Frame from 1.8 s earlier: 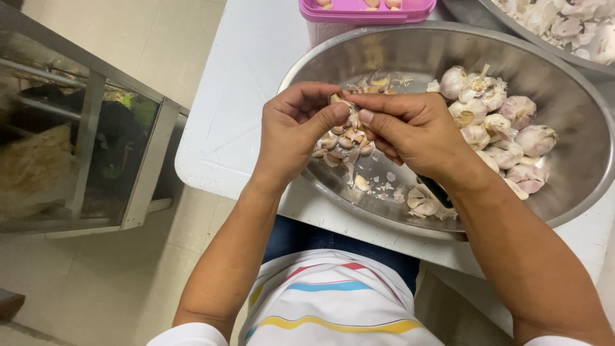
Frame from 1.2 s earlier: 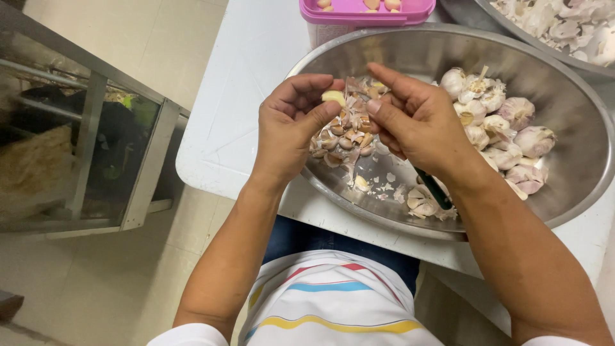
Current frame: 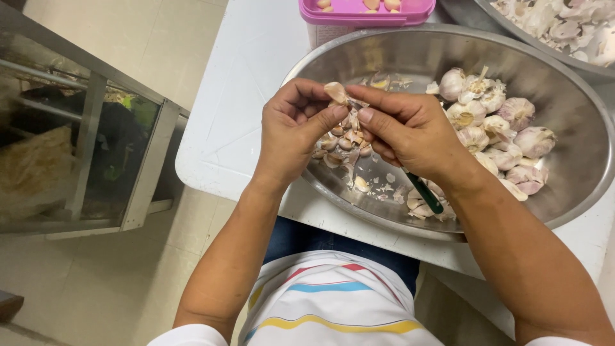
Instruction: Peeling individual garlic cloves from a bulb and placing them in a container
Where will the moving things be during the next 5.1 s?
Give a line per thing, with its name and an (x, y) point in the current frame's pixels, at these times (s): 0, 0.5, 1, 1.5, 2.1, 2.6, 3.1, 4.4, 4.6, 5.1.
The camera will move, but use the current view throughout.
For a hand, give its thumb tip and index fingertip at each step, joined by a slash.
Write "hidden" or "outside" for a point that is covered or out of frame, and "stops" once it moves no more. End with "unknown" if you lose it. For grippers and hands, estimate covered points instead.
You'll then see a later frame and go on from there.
small knife with green handle: (420, 186) (421, 187) (432, 189) (457, 196) (437, 192) (419, 189) (416, 185) (420, 187) (413, 187) (411, 187)
garlic clove: (336, 93) (338, 95) (343, 103) (352, 105) (345, 109) (342, 103) (344, 102) (344, 106) (344, 106) (339, 106)
left hand: (345, 112)/(330, 99) (347, 112)/(334, 102) (352, 117)/(340, 107) (354, 117)/(342, 110) (346, 116)/(336, 116) (346, 114)/(333, 110) (350, 118)/(341, 87) (351, 118)/(339, 102) (352, 122)/(336, 103) (348, 120)/(344, 103)
right hand: (362, 116)/(347, 87) (360, 119)/(345, 92) (360, 117)/(344, 97) (375, 117)/(362, 99) (357, 121)/(342, 97) (357, 116)/(342, 92) (365, 107)/(349, 84) (358, 117)/(344, 97) (362, 112)/(350, 89) (364, 107)/(351, 86)

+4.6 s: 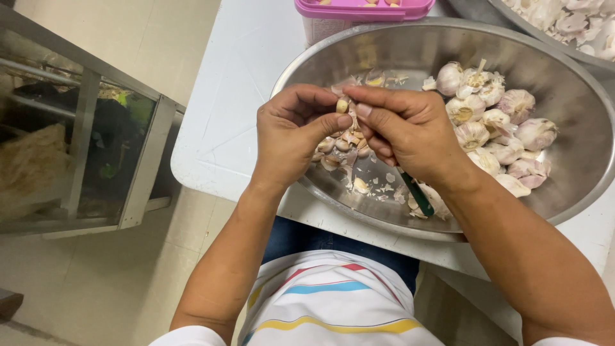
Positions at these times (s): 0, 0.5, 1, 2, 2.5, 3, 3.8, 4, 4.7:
small knife with green handle: (413, 188) (411, 188) (426, 182) (481, 177) (505, 175) (506, 162) (453, 179) (436, 184) (409, 183)
garlic clove: (342, 105) (337, 105) (331, 100) (338, 88) hidden hidden hidden hidden hidden
left hand: (350, 121)/(334, 102) (346, 120)/(342, 102) (328, 100)/(331, 88) (327, 87)/(332, 90) (354, 4)/outside (310, 87)/(315, 101) (333, 146)/(345, 90) (350, 115)/(347, 100) (345, 103)/(344, 86)
right hand: (360, 111)/(347, 87) (363, 106)/(349, 83) (373, 95)/(360, 70) (370, 111)/(358, 94) (380, 122)/(383, 124) (399, 117)/(403, 122) (376, 113)/(369, 100) (366, 114)/(350, 97) (366, 110)/(353, 90)

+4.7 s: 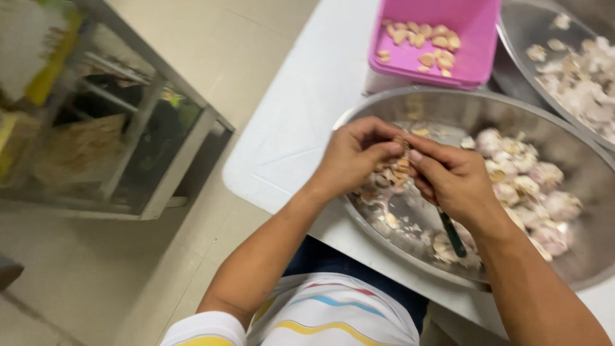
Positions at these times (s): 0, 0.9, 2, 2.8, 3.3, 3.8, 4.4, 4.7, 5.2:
left hand: (402, 146)/(402, 131) (400, 148)/(403, 144) (395, 135)/(391, 128) (399, 140)/(396, 126) (401, 147)/(396, 136) (394, 141)/(395, 122) (395, 144)/(378, 111) (393, 141)/(376, 108) (396, 142)/(383, 114)
right hand: (417, 155)/(408, 136) (411, 157)/(405, 139) (408, 157)/(404, 129) (409, 154)/(402, 132) (410, 152)/(403, 133) (430, 141)/(430, 113) (409, 155)/(402, 131) (409, 153)/(402, 129) (404, 153)/(398, 128)

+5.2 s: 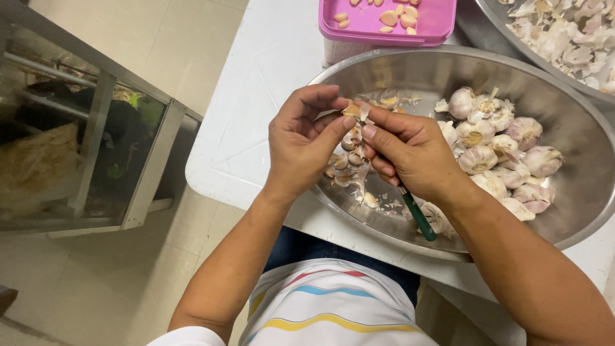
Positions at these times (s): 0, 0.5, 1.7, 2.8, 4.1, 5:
small knife with green handle: (414, 210) (413, 213) (421, 207) (430, 208) (426, 201) (417, 205)
left hand: (355, 119)/(336, 90) (356, 121)/(340, 94) (359, 123)/(353, 107) (360, 126)/(354, 106) (355, 116)/(353, 104) (360, 121)/(358, 96)
right hand: (367, 130)/(358, 103) (368, 130)/(358, 104) (371, 131)/(361, 102) (372, 135)/(363, 107) (396, 115)/(389, 86) (384, 123)/(373, 101)

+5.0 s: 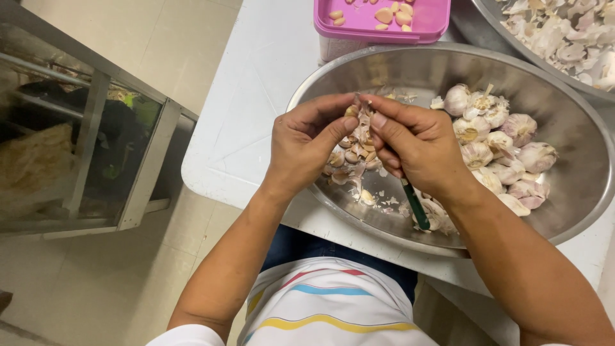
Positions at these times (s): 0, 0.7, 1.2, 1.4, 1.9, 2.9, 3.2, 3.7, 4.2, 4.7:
small knife with green handle: (413, 201) (412, 210) (409, 210) (406, 208) (417, 196) (412, 202) (412, 202) (413, 199) (444, 198) (478, 177)
garlic clove: (352, 112) (349, 116) (349, 119) (351, 118) (346, 112) (351, 111) (354, 110) (348, 114) (348, 110) (400, 75)
left hand: (356, 117)/(354, 92) (349, 123)/(345, 111) (350, 123)/(346, 113) (354, 125)/(348, 112) (353, 118)/(346, 100) (349, 114)/(347, 101) (352, 118)/(344, 93) (356, 128)/(342, 90) (355, 125)/(348, 98) (404, 79)/(401, 72)
right hand: (379, 119)/(369, 97) (362, 136)/(352, 106) (365, 132)/(353, 108) (368, 129)/(359, 107) (393, 103)/(387, 77) (372, 125)/(362, 104) (374, 121)/(363, 99) (377, 119)/(366, 96) (377, 116)/(368, 96) (379, 148)/(369, 143)

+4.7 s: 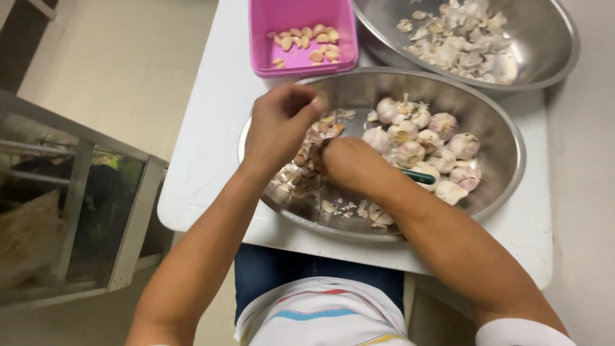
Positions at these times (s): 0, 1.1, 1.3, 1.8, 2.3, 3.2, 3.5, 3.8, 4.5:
small knife with green handle: (415, 176) (442, 176) (440, 176) (383, 190) (371, 195) (367, 196) (366, 201) (359, 198) (368, 199)
left hand: (323, 103)/(321, 99) (310, 170)/(307, 160) (308, 165)/(310, 156) (301, 133)/(306, 119) (300, 130)/(298, 117) (295, 129)/(297, 117) (297, 131)/(298, 119) (303, 139)/(301, 117) (292, 135)/(289, 123)
right hand: (329, 163)/(323, 161) (347, 146)/(348, 144) (345, 149)/(347, 146) (324, 135)/(313, 125) (317, 142)/(305, 125) (314, 144)/(303, 126) (316, 143)/(306, 127) (319, 128)/(313, 112) (311, 145)/(298, 124)

